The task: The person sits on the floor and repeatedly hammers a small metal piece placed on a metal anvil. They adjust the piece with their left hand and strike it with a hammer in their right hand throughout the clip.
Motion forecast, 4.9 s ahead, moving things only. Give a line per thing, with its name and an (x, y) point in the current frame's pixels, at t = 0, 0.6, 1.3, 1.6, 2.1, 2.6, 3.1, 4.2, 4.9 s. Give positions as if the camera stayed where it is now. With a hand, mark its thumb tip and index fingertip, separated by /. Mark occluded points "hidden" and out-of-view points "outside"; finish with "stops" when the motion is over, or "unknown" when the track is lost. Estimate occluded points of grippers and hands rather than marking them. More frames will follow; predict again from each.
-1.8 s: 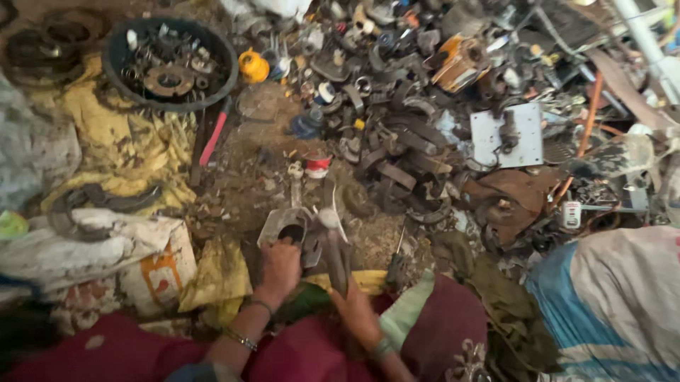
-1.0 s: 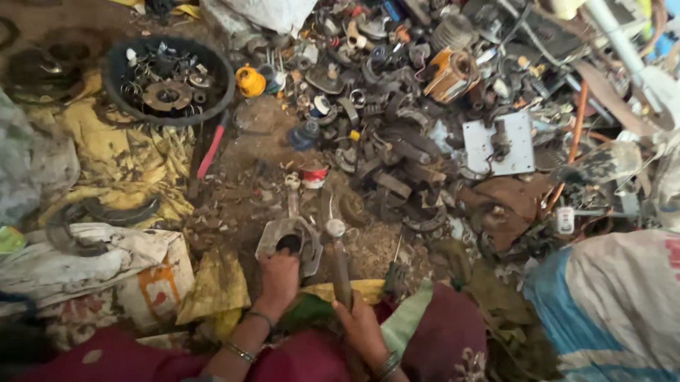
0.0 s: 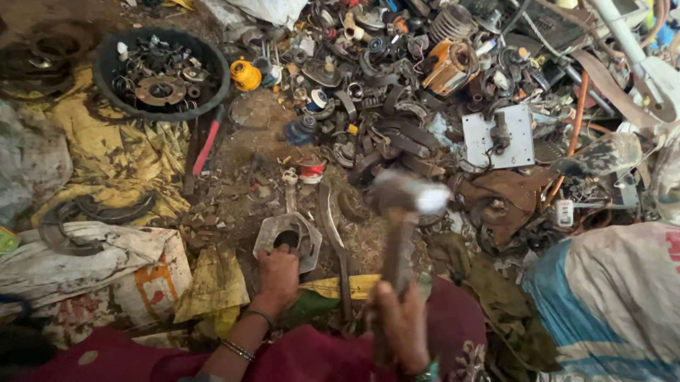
wooden-handled hammer: (401, 231) (344, 245) (340, 247) (411, 226) (341, 256) (437, 224) (384, 232) (478, 224) (523, 231)
left hand: (290, 266)/(293, 262) (292, 269)/(292, 267) (288, 266)/(291, 270) (291, 270)/(292, 269) (286, 271)/(285, 271) (293, 264)/(295, 255) (296, 263)/(293, 247) (294, 267)/(295, 263) (299, 263)/(299, 247)
right hand: (382, 284)/(384, 276) (345, 297)/(351, 289) (338, 292)/(345, 285) (386, 283)/(385, 282) (340, 294)/(349, 288) (385, 281)/(388, 275) (375, 287)/(374, 286) (411, 282)/(412, 270) (432, 291)/(429, 274)

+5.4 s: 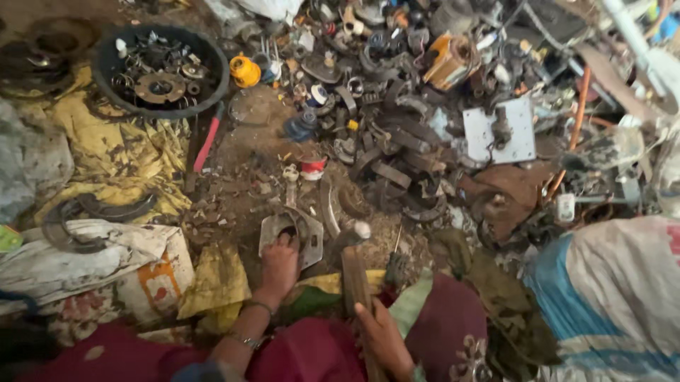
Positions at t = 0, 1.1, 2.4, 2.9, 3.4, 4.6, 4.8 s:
wooden-handled hammer: (353, 272) (470, 221) (342, 246) (532, 218) (359, 236) (516, 222) (339, 251)
curved metal brake shoe: (297, 222) (302, 218) (301, 213) (300, 210) (294, 209) (301, 208) (296, 219)
left hand: (297, 259)/(296, 241) (298, 259)/(299, 249) (298, 246)/(299, 240) (302, 249)/(302, 236) (296, 244)/(295, 238) (298, 247)/(300, 239) (292, 253)/(293, 248)
right hand: (362, 305)/(362, 302) (422, 291)/(424, 271) (343, 288)/(353, 280) (428, 266)/(425, 260) (363, 287)/(368, 280) (411, 264)/(409, 260) (351, 288)/(359, 286)

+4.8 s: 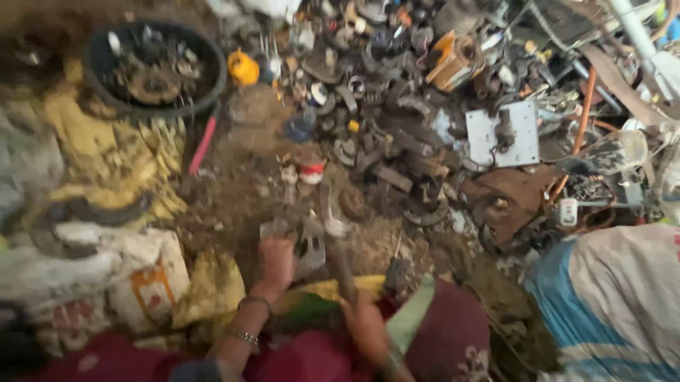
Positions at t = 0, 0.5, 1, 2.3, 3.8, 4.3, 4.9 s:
wooden-handled hammer: (338, 255) (364, 268) (370, 275) (369, 276) (381, 235) (423, 230) (385, 234)
curved metal brake shoe: (294, 221) (289, 209) (286, 222) (308, 226) stops
left hand: (289, 255)/(290, 251) (296, 228)/(283, 218) (293, 227)/(296, 226) (299, 264)/(301, 249) (303, 262)/(299, 257) (297, 261)/(297, 258) (297, 262)/(295, 261)
right hand: (350, 294)/(358, 291) (363, 278)/(356, 291) (372, 272)/(361, 283) (374, 272)/(361, 281) (356, 283)/(365, 272) (384, 280)/(395, 262) (368, 282)/(376, 271)

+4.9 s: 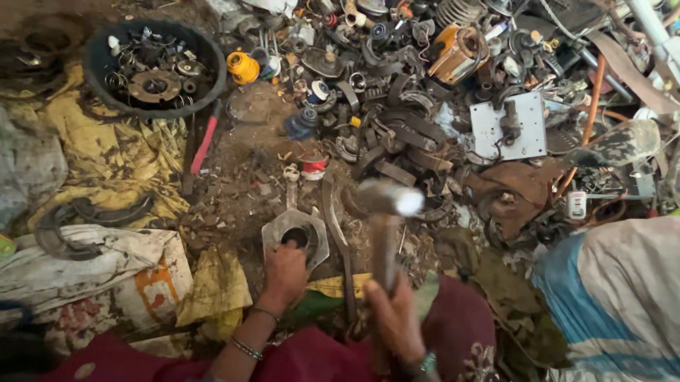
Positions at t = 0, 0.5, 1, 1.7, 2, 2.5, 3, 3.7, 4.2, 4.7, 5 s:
wooden-handled hammer: (386, 233) (349, 261) (407, 224) (470, 225) (350, 270) (413, 236) (406, 241) (374, 251) (369, 252) (403, 232) (389, 237)
left hand: (300, 265)/(298, 263) (299, 267)/(296, 261) (308, 268)/(299, 259) (309, 265)/(300, 252) (296, 266)/(292, 257) (302, 266)/(300, 255) (308, 267)/(302, 243) stops
right hand: (370, 283)/(378, 271) (342, 285)/(353, 272) (374, 273)/(383, 261) (405, 282)/(411, 270) (347, 294)/(357, 282) (381, 288)/(390, 275) (396, 296)/(394, 285) (371, 288)/(374, 280) (361, 292)/(370, 277) (383, 299)/(387, 282) (365, 289)/(382, 274)

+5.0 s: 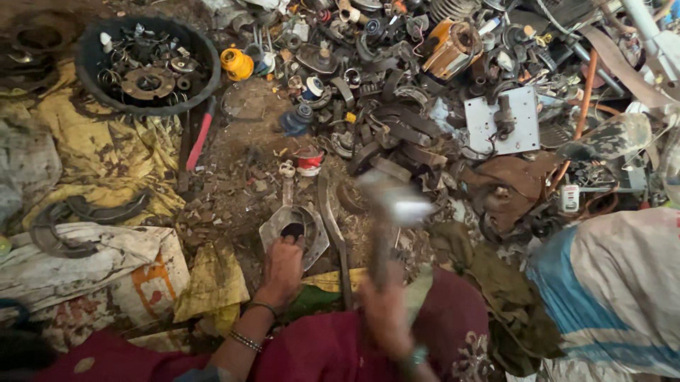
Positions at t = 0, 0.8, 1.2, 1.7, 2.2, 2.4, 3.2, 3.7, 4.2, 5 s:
wooden-handled hammer: (386, 231) (418, 224) (350, 261) (357, 243) (357, 252) (359, 269) (363, 280) stops
curved metal brake shoe: (306, 221) (303, 219) (298, 221) (301, 215) (288, 196) (288, 196) (288, 196) (289, 196) (306, 220) (314, 214)
left hand: (294, 251)/(299, 242) (294, 259)/(296, 253) (288, 261)/(293, 249) (292, 254)/(293, 251) (281, 246)/(287, 234) (277, 235)/(271, 226) (285, 202)/(281, 191) (300, 202)/(291, 197) (296, 259)/(304, 232) (306, 258)/(310, 242)
right hand: (362, 282)/(379, 267) (375, 277)/(385, 271) (355, 295)/(357, 286) (353, 285)/(362, 275) (359, 289)/(361, 280) (359, 284)/(356, 287) (361, 277)/(353, 288) (361, 276)/(354, 286) (360, 277)/(353, 284) (360, 270)/(355, 275)

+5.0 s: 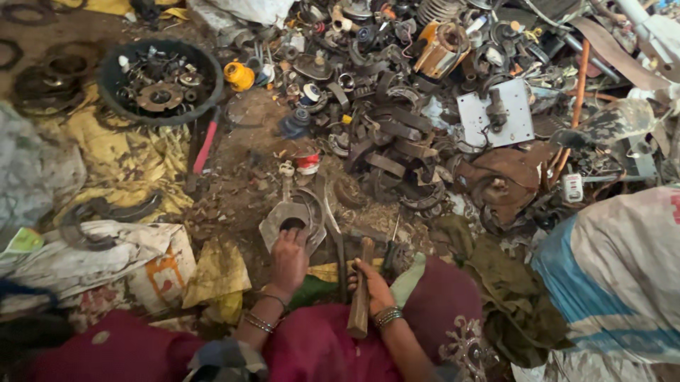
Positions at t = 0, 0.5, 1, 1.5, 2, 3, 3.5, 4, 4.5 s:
wooden-handled hammer: (363, 274) (355, 267) (345, 271) (334, 260) (389, 232) (357, 256) (349, 238) (435, 209) (362, 237)
curved metal brake shoe: (314, 210) (307, 218) (307, 221) (309, 218) (307, 218) (301, 219) (308, 219) (306, 222) (302, 222)
left hand: (304, 248)/(307, 233) (303, 252)/(303, 243) (301, 253)/(302, 248) (301, 249)/(302, 245) (301, 254)/(300, 250) (295, 253)/(297, 248) (299, 255)/(301, 252) (294, 258)/(296, 257) (294, 252)/(294, 252)
right hand: (359, 261)/(355, 267) (347, 282)/(354, 267) (341, 291)/(353, 268) (333, 286)/(343, 272) (357, 276)/(368, 267) (353, 283)/(364, 269) (342, 267)/(357, 261) (397, 252)/(404, 239) (360, 263)/(364, 253)

